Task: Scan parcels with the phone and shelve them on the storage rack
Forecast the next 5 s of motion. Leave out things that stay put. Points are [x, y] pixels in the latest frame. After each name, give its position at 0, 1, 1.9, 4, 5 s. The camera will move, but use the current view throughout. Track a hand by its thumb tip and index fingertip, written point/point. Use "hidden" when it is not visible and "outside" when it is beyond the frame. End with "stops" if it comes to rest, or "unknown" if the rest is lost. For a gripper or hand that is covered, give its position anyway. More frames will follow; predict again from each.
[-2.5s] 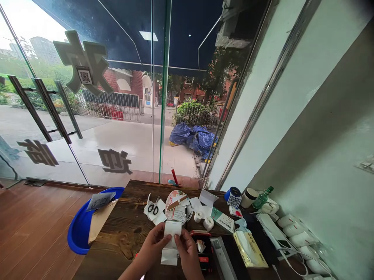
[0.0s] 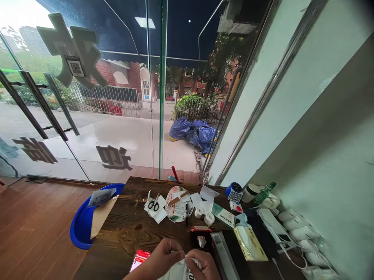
strip of numbered labels: [180, 271] [197, 238] [186, 249] [179, 209] [179, 209]
white label roll: [209, 219] [209, 219] [209, 219] hidden [202, 244]
black and orange label printer: [202, 242] [202, 242] [202, 242] [202, 245] [201, 250]
left hand: [188, 254]/[180, 263] [187, 222]/[191, 230] [157, 230]/[151, 233] [197, 247]/[200, 243] [195, 244]/[198, 242]
right hand: [185, 255]/[184, 268] [212, 224]/[209, 228] [219, 261]/[222, 267] unknown

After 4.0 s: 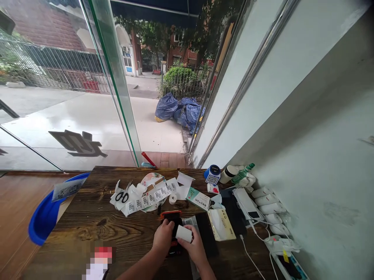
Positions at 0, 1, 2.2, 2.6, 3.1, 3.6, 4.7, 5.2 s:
smartphone with red and white screen: [98, 265] [98, 265] [98, 265] [98, 265] [98, 265] [98, 265] outside outside
left hand: [170, 231]/[173, 226] [167, 229]/[172, 225] [167, 234]/[172, 223] [167, 232]/[173, 225] [168, 232]/[173, 228] [163, 240]/[172, 233] [114, 279]/[106, 259] unknown

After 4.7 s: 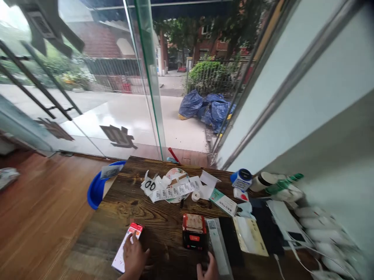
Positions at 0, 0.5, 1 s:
smartphone with red and white screen: [127, 247] [55, 271] outside
right hand: [198, 258]/[202, 250] [135, 250]/[142, 242] outside/[4, 256]

